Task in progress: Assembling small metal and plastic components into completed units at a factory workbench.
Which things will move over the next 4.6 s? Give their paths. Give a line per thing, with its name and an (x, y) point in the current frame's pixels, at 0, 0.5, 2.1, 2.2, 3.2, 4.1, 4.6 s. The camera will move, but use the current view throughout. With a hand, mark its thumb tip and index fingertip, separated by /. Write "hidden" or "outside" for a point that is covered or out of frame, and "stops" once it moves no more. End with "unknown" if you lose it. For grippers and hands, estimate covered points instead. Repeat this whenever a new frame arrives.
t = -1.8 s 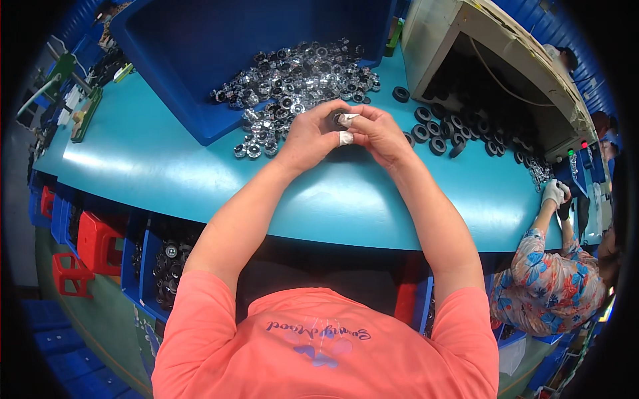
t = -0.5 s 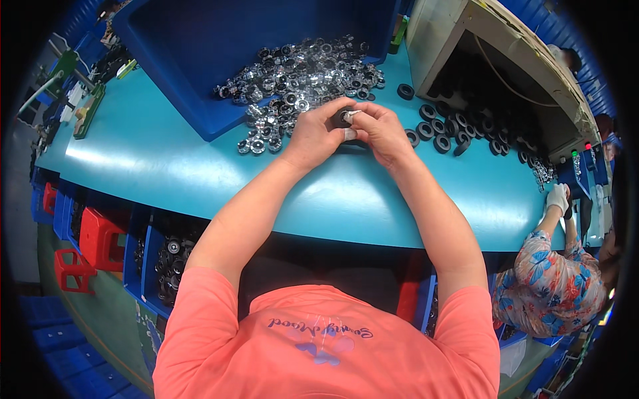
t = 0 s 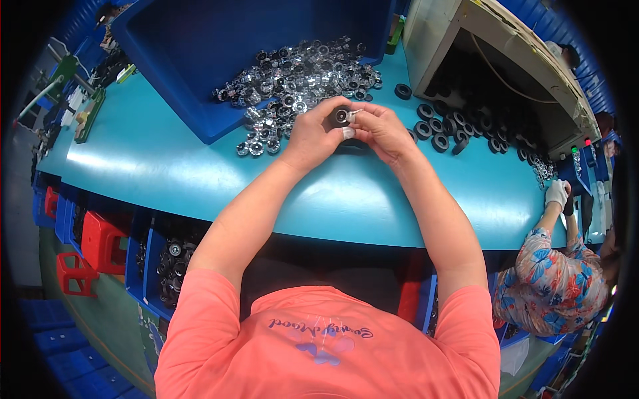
black toy wheel with chrome hub: (340, 117) (340, 116) (166, 264) (165, 265) hidden hidden hidden
black rubber tire: (402, 91) (402, 91) (397, 98) (397, 98) (300, 100) (327, 111) (330, 114)
left hand: (351, 132)/(352, 105) (349, 132)/(350, 106) (173, 262)/(161, 246) (172, 263)/(160, 246) (282, 91)/(306, 84) (330, 129)/(324, 120) (331, 130)/(325, 111)
right hand: (349, 117)/(342, 108) (351, 119)/(341, 106) (394, 106)/(399, 88) (393, 106)/(398, 87) (312, 153)/(305, 134) (338, 121)/(330, 118) (342, 122)/(334, 116)

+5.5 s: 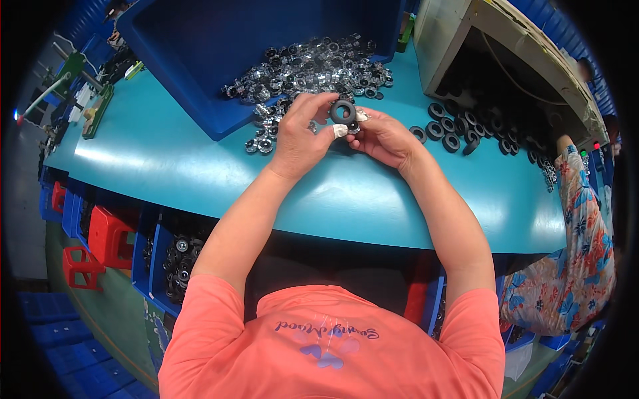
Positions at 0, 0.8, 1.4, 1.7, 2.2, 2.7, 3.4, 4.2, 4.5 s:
black rubber tire: (342, 113) (343, 115) (336, 106) (330, 103) (332, 105) (335, 109) stops
chrome wheel hub: (353, 128) (354, 129) (358, 119) (364, 104) (355, 109) (358, 108) (353, 108) (347, 107) (346, 111)
left hand: (337, 129)/(337, 100) (342, 132)/(342, 118) (334, 116)/(338, 112) (314, 102)/(330, 105) (317, 103)/(335, 103) (323, 109)/(334, 108) (331, 115)/(333, 114) (328, 113)/(336, 104) (334, 115)/(340, 101)
right hand: (354, 114)/(342, 116) (354, 114)/(342, 116) (357, 103)/(350, 110) (364, 102)/(355, 90) (354, 120)/(354, 96) (350, 119)/(354, 99) (341, 126)/(341, 119) (345, 122)/(347, 101) (347, 122)/(348, 104)

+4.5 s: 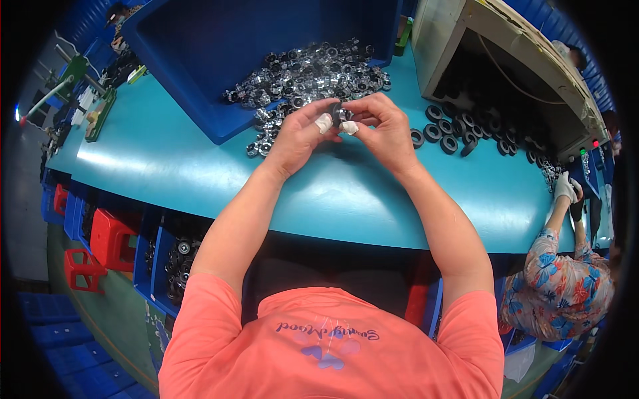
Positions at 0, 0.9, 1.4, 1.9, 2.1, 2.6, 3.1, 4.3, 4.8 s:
black rubber tire: (334, 114) (331, 117) (329, 116) (330, 119) (331, 118) (336, 117) (343, 125) (337, 118) (337, 122)
chrome wheel hub: (343, 115) (332, 121) (332, 119) (331, 118) (331, 118) (337, 117) hidden (338, 118) (337, 122)
left hand: (333, 119)/(338, 105) (337, 121)/(340, 109) (332, 118)/(338, 108) (333, 121)/(337, 105) (336, 123)/(340, 107) (339, 130)/(341, 106) (345, 141)/(346, 108) (346, 135)/(345, 107) (350, 139)/(343, 112)
right hand: (345, 125)/(345, 107) (340, 130)/(338, 118) (339, 131)/(335, 118) (340, 129)/(334, 119) (345, 126)/(337, 116) (348, 120)/(340, 114) (342, 126)/(343, 120) (352, 122)/(342, 112) (415, 96)/(415, 88)

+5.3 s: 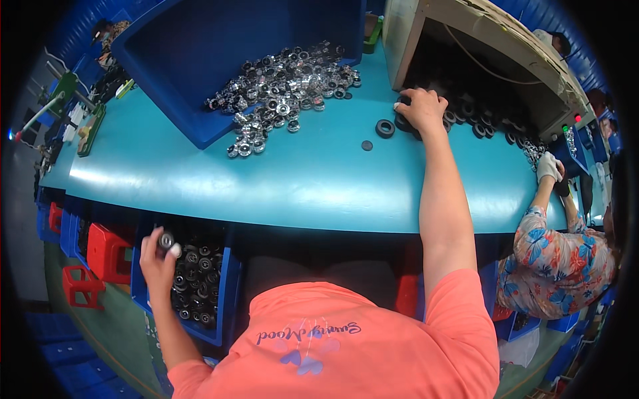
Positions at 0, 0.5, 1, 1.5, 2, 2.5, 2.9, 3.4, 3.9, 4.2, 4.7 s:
black rubber tire: (405, 101) (327, 99) (317, 105) (325, 108) (319, 111) (311, 105) (313, 106) (308, 104) (313, 111) (311, 109) (312, 104)
left hand: (175, 252)/(163, 232) (293, 129)/(294, 114) (311, 108)/(316, 102) (315, 111)/(319, 109) (310, 112)/(316, 114) (296, 105)/(307, 108) (298, 106)/(309, 109) (300, 105)/(308, 105) (308, 111)/(310, 113) (305, 108)/(312, 108) (299, 105)/(309, 105)
right hand: (401, 108)/(406, 94) (330, 114)/(328, 74) (323, 119)/(319, 98) (322, 121)/(327, 119) (317, 125)/(325, 122) (331, 119)/(327, 97) (323, 123)/(321, 106) (331, 103)/(326, 102) (317, 115)/(316, 118) (319, 115)/(321, 112) (323, 115)/(325, 94)

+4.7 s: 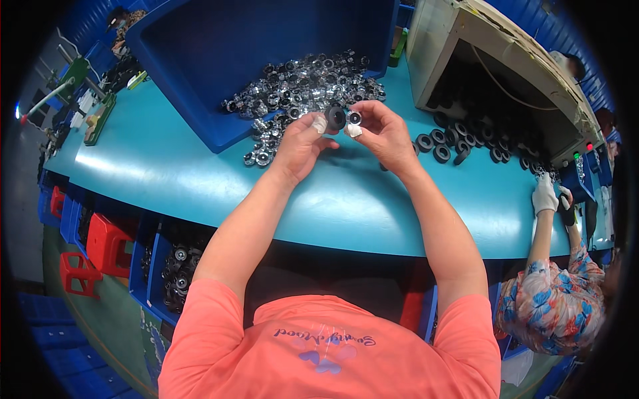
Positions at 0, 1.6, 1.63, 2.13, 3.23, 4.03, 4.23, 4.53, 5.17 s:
black rubber tire: (335, 118) (337, 129) (334, 125) (336, 127) (336, 125) (336, 130) (334, 127) (337, 132) hidden
chrome wheel hub: (354, 118) (340, 132) (338, 133) (342, 132) (336, 125) (337, 129) (335, 126) (337, 132) hidden
black rubber tire: (413, 150) (413, 150) (413, 150) (413, 150) (413, 150) (413, 150) (413, 150) (409, 151) (401, 154)
left hand: (323, 118)/(332, 118) (331, 125)/(337, 115) (332, 126)/(337, 116) (340, 130)/(345, 118) (346, 137)/(345, 110) (344, 142)/(341, 113) (348, 140)/(342, 114) (351, 144)/(342, 122) (172, 264)/(165, 253)
right hand: (347, 131)/(350, 108) (340, 135)/(341, 119) (340, 135)/(341, 121) (345, 133)/(344, 125) (346, 127)/(343, 122) (346, 132)/(340, 123) (350, 127)/(341, 121) (359, 117)/(353, 112) (402, 137)/(404, 129)

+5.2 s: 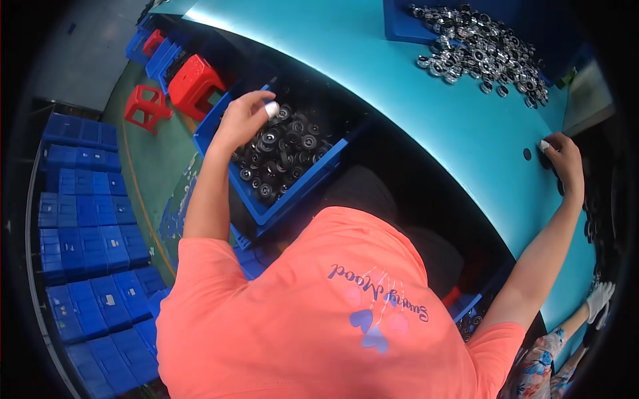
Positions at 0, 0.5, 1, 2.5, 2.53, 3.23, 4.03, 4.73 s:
black rubber tire: (545, 157) (549, 152) (557, 135) (542, 85) (542, 86) (540, 83) (537, 91) (535, 83)
chrome wheel hub: hidden hidden hidden hidden hidden (540, 100) (525, 108) (545, 115)
left hand: (276, 111)/(273, 98) (294, 162)/(288, 126) (312, 93)/(312, 79) (514, 69)/(532, 80) (514, 69)/(531, 80) (511, 64)/(527, 75) (515, 103)/(513, 97) (504, 68)/(515, 80)
right hand: (546, 145)/(550, 141) (547, 156)/(549, 143) (546, 140)/(549, 123) (500, 109)/(507, 95) (499, 109)/(506, 96) (546, 102)/(541, 91) (524, 99)/(517, 97) (545, 103)/(540, 90)

